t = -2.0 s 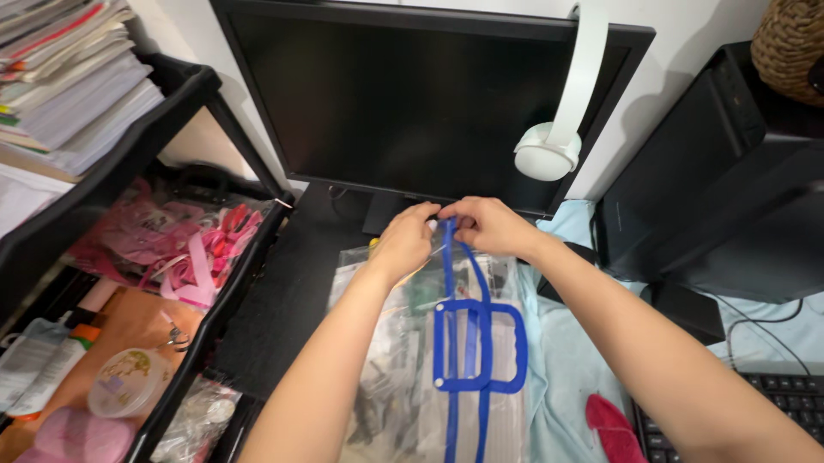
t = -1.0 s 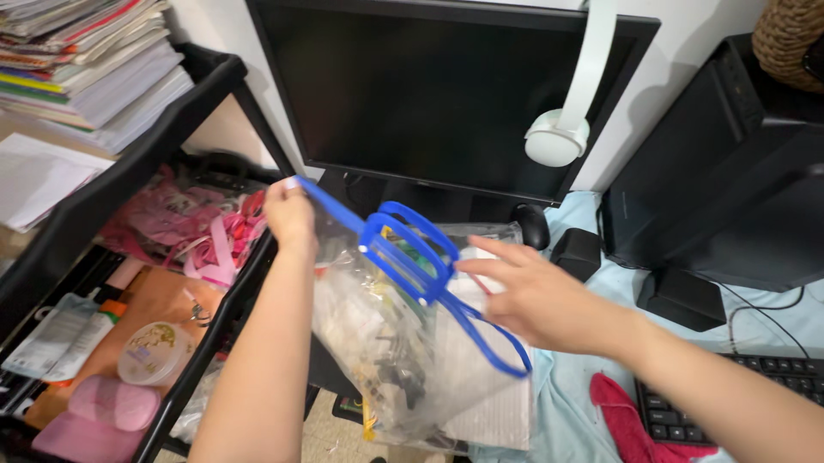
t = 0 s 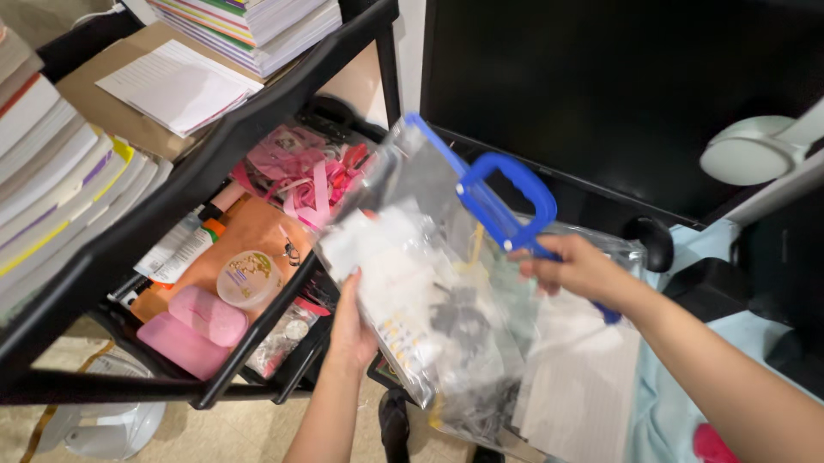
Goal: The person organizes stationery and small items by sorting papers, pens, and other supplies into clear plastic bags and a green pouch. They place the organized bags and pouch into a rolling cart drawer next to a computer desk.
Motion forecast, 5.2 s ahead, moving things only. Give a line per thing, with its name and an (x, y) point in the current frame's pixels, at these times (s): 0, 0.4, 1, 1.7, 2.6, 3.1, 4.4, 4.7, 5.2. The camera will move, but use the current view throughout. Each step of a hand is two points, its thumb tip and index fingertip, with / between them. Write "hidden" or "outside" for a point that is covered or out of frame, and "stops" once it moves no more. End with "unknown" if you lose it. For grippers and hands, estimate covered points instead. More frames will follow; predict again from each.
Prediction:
clear plastic bag with blue handle: (431, 283) (364, 210) (347, 161) (326, 149) (335, 158) (340, 145) stops
clear plastic bag with yellow handle: (564, 367) (564, 367) (564, 367) (564, 367) (564, 367) (564, 367) (403, 241) (327, 197) (333, 171)
left hand: (359, 274)/(381, 270) (308, 229)/(317, 232) (276, 158)/(291, 161) (348, 210)/(332, 197) (341, 201)/(331, 218) (374, 240)/(345, 226) (315, 283)/(322, 256) (271, 225)/(264, 208) (291, 183)/(285, 184)
right hand: (528, 269)/(512, 258) (515, 184)/(472, 192) (390, 168)/(391, 165) (382, 157)/(379, 152) (354, 197)/(359, 202) (431, 202)/(430, 205) (483, 192)/(477, 182) (406, 154)/(411, 149) (389, 170)/(400, 167)

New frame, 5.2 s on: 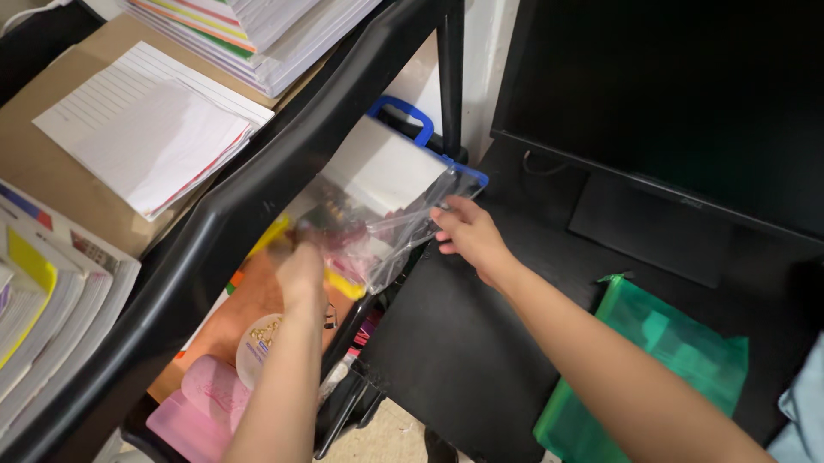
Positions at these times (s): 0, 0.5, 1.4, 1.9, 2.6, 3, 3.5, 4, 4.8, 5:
clear plastic bag with yellow handle: (360, 212) (366, 210) (369, 201) (364, 204) (354, 192) stops
green zipper pouch: (650, 379) (650, 379) (650, 379) (650, 379) (650, 379) (668, 447) outside outside hidden hidden
left hand: (305, 224)/(298, 222) (387, 278)/(373, 292) (381, 263)/(373, 262) (326, 228)/(296, 219) (422, 293)/(388, 265) (564, 392)/(536, 371) outside outside/(658, 421) (109, 350)/(258, 218) (118, 328)/(220, 238)
right hand: (435, 212)/(446, 201) (445, 205)/(440, 212) (429, 193)/(429, 202) (397, 199)/(436, 190) (504, 263)/(502, 254) (653, 419)/(663, 393) outside/(731, 453) outside (361, 292)/(375, 211) (127, 64)/(166, 42)

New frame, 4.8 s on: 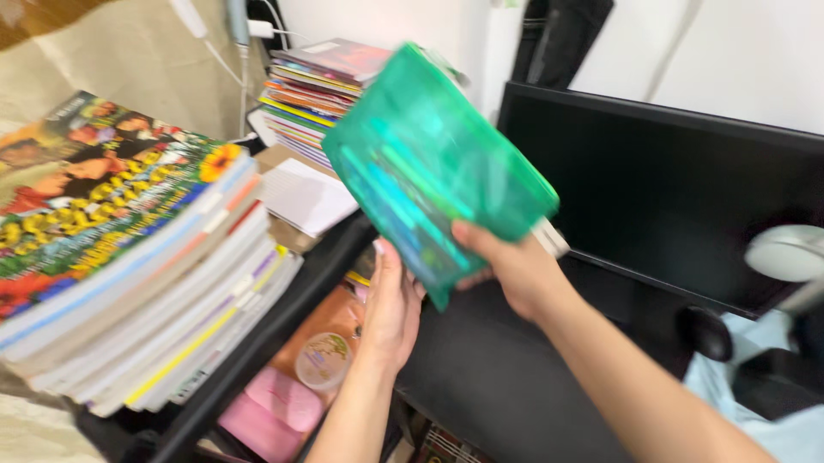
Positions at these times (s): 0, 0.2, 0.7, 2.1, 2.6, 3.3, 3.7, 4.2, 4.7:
green zipper pouch: (438, 174) (316, 122) (294, 140) hidden hidden hidden hidden hidden hidden
left hand: (381, 244)/(408, 219) (349, 260)/(371, 239) (324, 227)/(310, 213) outside outside outside outside outside outside
right hand: (461, 230)/(458, 214) (375, 163)/(376, 157) (363, 175)/(379, 151) outside outside outside outside outside unknown

